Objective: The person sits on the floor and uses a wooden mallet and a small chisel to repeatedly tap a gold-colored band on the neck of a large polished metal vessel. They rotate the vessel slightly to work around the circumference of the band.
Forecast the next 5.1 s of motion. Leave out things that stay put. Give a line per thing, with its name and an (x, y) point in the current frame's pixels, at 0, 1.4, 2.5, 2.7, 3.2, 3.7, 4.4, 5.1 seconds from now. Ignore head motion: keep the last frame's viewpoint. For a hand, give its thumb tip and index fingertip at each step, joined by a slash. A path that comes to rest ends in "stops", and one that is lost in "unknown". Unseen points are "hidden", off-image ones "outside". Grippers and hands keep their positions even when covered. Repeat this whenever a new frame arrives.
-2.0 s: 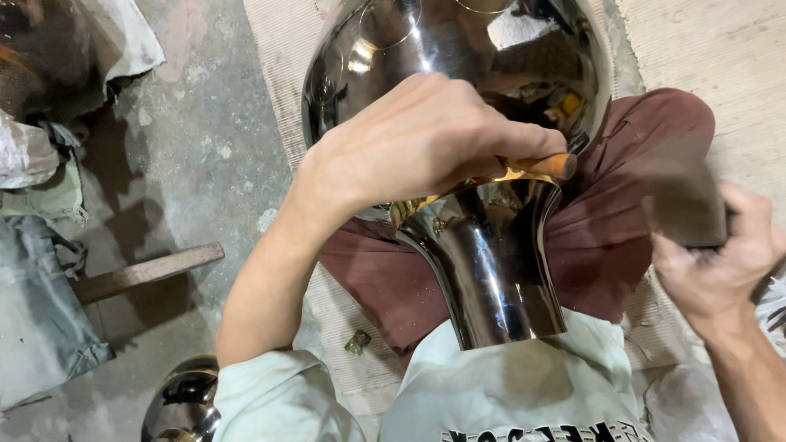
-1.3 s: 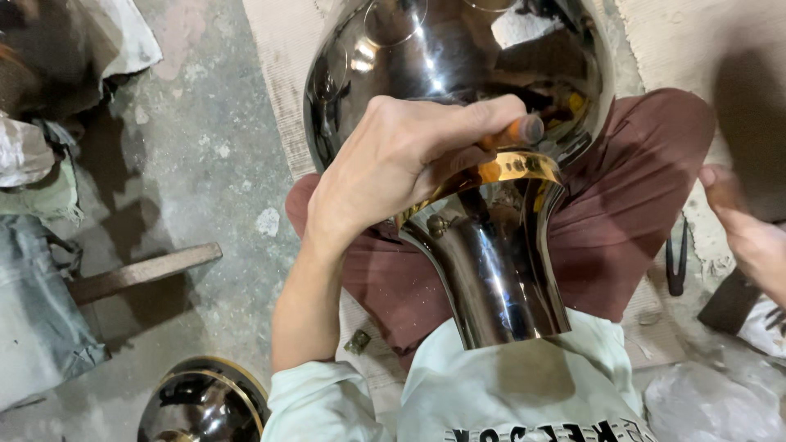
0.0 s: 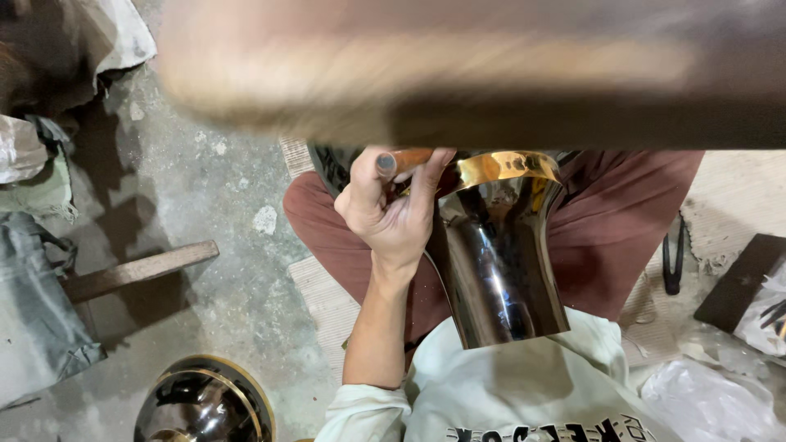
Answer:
small orange-handled chisel: (411, 158) (504, 146) (528, 137) (532, 137) (531, 148) (531, 135) (505, 132) (422, 146)
flat wooden mallet: (479, 80) (602, 118) (602, 136) (635, 149) (623, 169) (733, 212) (703, 109) (611, 80)
left hand: (439, 151)/(405, 143) (456, 142)/(505, 129) (469, 144)/(544, 107) (475, 138)/(550, 115) (486, 144)/(549, 130) (498, 143)/(548, 117) (479, 148)/(502, 116) (452, 141)/(415, 125)
right hand: (676, 119)/(668, 79) (678, 175)/(680, 121) (609, 200)/(635, 166) (623, 199)/(659, 178) (639, 194)/(669, 184) (681, 208)/(689, 205) (697, 145)/(695, 135) (694, 98)/(691, 59)

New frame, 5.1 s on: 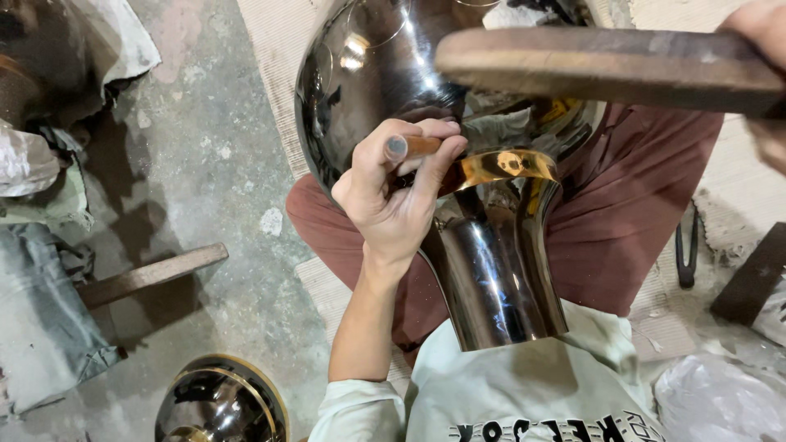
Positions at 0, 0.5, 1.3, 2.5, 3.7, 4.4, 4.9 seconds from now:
small orange-handled chisel: (419, 146) hidden hidden (536, 139) hidden hidden hidden
flat wooden mallet: (614, 69) (542, 124) (579, 101) (594, 143) (604, 139) (507, 127) (507, 110)
left hand: (450, 140)/(410, 125) (433, 170)/(416, 152) (459, 146)/(464, 125) (479, 145)/(555, 102) (466, 147)/(484, 104) (442, 157)/(423, 156) (451, 159)/(437, 143)
right hand: (702, 84)/(698, 44) (680, 80)/(676, 31) (678, 118)/(678, 54) (607, 209)/(637, 153) (702, 180)/(691, 101) (682, 84)/(655, 25) (662, 99)/(650, 41)

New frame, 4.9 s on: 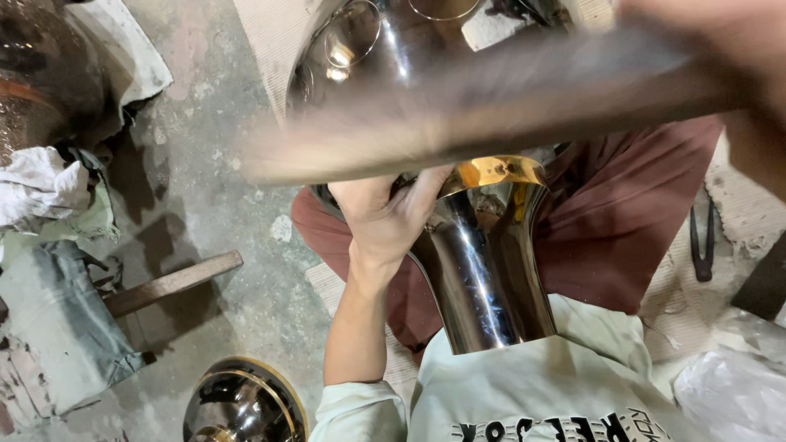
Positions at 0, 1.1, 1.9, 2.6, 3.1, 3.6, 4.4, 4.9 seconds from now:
small orange-handled chisel: hidden (524, 154) (541, 141) (547, 153) (523, 133) (420, 148) hidden hidden
flat wooden mallet: (504, 108) (647, 151) (595, 145) (658, 173) (747, 121) (640, 99) (519, 158) (538, 92)
left hand: (446, 161)/(430, 147) (474, 159)/(531, 131) (487, 139)/(569, 106) (506, 138)/(554, 131) (490, 150)/(533, 101) (461, 138)/(440, 124) (445, 176)/(424, 160) (464, 157)/(456, 139)
right hand: (662, 88)/(644, 31) (639, 171)/(672, 126) (620, 202)/(638, 152) (643, 189)/(663, 183) (680, 167)/(695, 158) (695, 136)/(675, 98) (692, 82)/(653, 27) (689, 112)/(660, 62)

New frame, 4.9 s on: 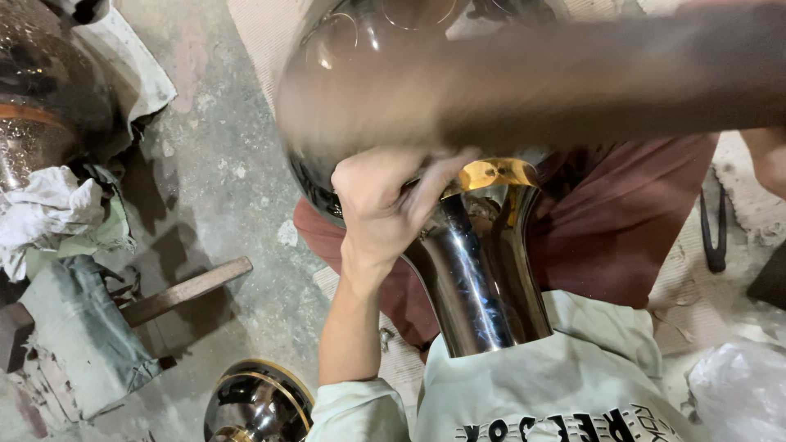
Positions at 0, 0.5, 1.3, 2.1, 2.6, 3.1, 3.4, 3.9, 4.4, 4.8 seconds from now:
small orange-handled chisel: hidden (508, 136) (525, 169) (541, 142) (548, 164) (544, 142) (539, 132) (463, 124) (433, 144) (465, 140)
flat wooden mallet: (534, 86) (724, 110) (602, 179) (602, 174) (616, 190) (666, 164) (751, 142) (682, 107) (627, 54) (565, 118)
left hand: (459, 157)/(449, 140) (484, 157)/(495, 125) (500, 164)/(525, 155) (504, 147)/(570, 115) (547, 155)/(581, 139) (501, 142)/(560, 110) (502, 148)/(551, 98) (479, 138)/(466, 116) (463, 141)/(436, 129) (451, 156)/(441, 141)
right hand: (691, 99)/(658, 49) (684, 143)/(671, 93) (622, 184)/(649, 167) (590, 211)/(621, 178) (614, 205)/(638, 190) (658, 187)/(692, 160) (671, 179)/(698, 165) (687, 148)/(703, 104) (717, 116)/(689, 59) (706, 107)/(668, 51)

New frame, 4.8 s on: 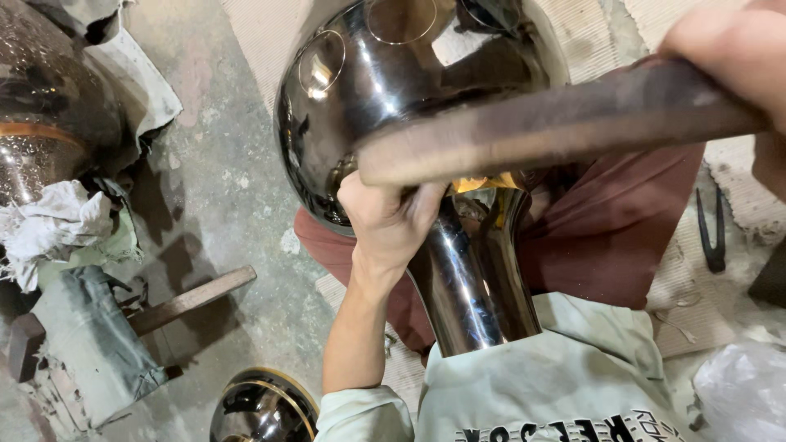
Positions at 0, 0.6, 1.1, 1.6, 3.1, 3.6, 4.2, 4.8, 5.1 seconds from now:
large polished metal vessel with gold band: (432, 145) (432, 145) (432, 145) (432, 145) (433, 148) (440, 139) (449, 124) (439, 142) (439, 142)
small orange-handled chisel: (458, 147) (508, 139) (535, 162) (454, 151) (445, 276) (707, 361) (647, 275) (440, 143) (449, 140)
flat wooden mallet: (559, 123) (704, 111) (728, 194) (668, 156) (522, 237) (522, 237) (522, 237) (610, 220) (542, 172)
left hand: (446, 162)/(436, 148) (492, 162)/(492, 132) (491, 162)/(536, 144) (458, 162)/(462, 145) (497, 266)/(469, 258) (657, 361)/(698, 327) (606, 302)/(644, 279) (441, 164)/(437, 128) (449, 165)/(449, 126)
right hand: (697, 109)/(656, 55) (714, 166)/(695, 119) (633, 188)/(681, 173) (586, 218)/(620, 190) (543, 306)/(512, 263) (576, 303)/(544, 273) (581, 284)/(592, 231) (658, 256)/(654, 200) (642, 194)/(673, 161)

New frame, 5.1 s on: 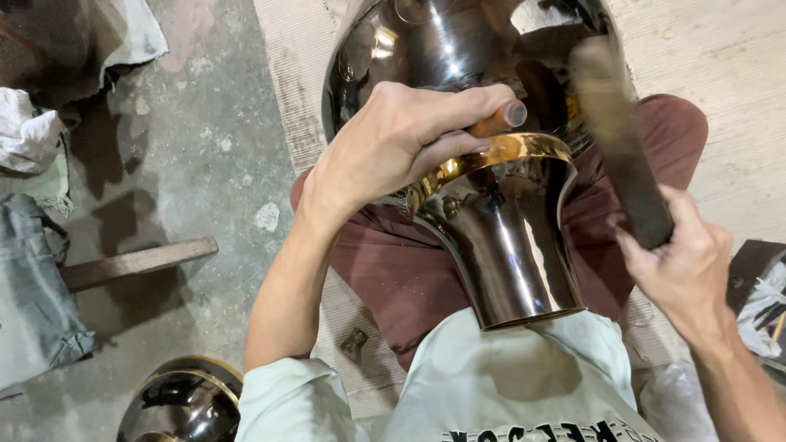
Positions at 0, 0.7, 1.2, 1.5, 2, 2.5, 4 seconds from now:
small orange-handled chisel: (496, 120) (531, 142) (491, 120) (475, 118) (404, 154) hidden hidden
flat wooden mallet: (620, 145) (648, 155) (649, 99) (619, 89) (589, 66) (519, 134) (580, 114)
left hand: (487, 147)/(503, 104) (501, 157)/(540, 130) (480, 143)/(481, 110) (474, 142)/(470, 104) (439, 141)/(402, 133) (428, 164)/(425, 168) (464, 160)/(470, 148)
right hand: (618, 221)/(648, 196) (668, 200)/(705, 192) (706, 176)/(714, 137) (710, 142)/(716, 103) (707, 105)/(712, 65) (676, 100)/(679, 59) (702, 179)/(714, 139)

